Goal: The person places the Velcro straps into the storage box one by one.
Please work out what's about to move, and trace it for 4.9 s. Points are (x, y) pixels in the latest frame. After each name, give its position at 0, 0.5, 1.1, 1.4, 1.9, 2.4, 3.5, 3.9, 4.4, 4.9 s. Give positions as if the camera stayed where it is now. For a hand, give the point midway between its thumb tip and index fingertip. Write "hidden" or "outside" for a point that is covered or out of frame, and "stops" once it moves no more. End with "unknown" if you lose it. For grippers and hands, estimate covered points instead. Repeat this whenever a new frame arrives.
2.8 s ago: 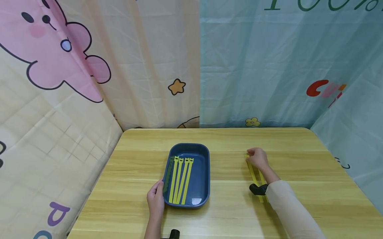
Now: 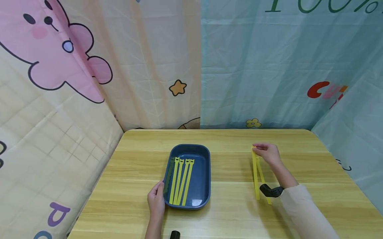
yellow Velcro strap: (256, 173) (255, 171) (255, 167) (253, 160) (245, 158) (236, 155) (210, 166) (202, 173) (195, 182) (193, 181)
right hand: (253, 147) (253, 145) (256, 142) (255, 140) (247, 138) (239, 135) (215, 145) (207, 153) (199, 161) (197, 161)

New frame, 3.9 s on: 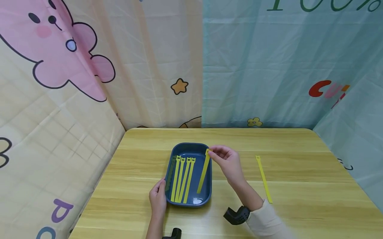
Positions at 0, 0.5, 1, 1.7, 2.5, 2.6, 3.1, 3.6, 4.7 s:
yellow Velcro strap: (203, 171) (196, 180) (195, 179) stops
right hand: (208, 151) (200, 159) (199, 159) (195, 157) (196, 158) (196, 157) (196, 156) (201, 152) (227, 152)

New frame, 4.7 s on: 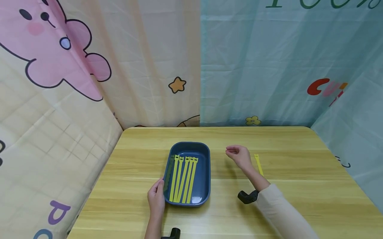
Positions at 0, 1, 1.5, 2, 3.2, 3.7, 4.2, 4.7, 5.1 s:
yellow Velcro strap: (262, 175) (262, 175) (262, 175) (263, 177) (262, 177) (263, 176) (264, 171) (264, 166) (265, 163)
right hand: (225, 151) (257, 152) (258, 154) (255, 156) (256, 156) (259, 153) (264, 147) (266, 141) (267, 140)

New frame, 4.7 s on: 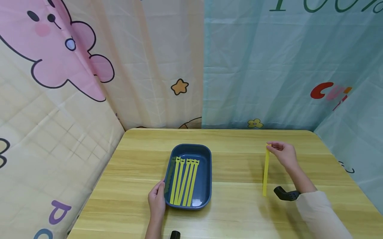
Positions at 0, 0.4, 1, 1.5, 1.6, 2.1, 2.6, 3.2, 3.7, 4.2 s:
yellow Velcro strap: (266, 170) (267, 167) (267, 163) (263, 162) (263, 161) (256, 161) (246, 158) (232, 155) (219, 160) (206, 170)
right hand: (268, 145) (269, 143) (270, 142) (265, 141) (264, 140) (258, 140) (248, 138) (236, 135) (222, 139) (209, 148)

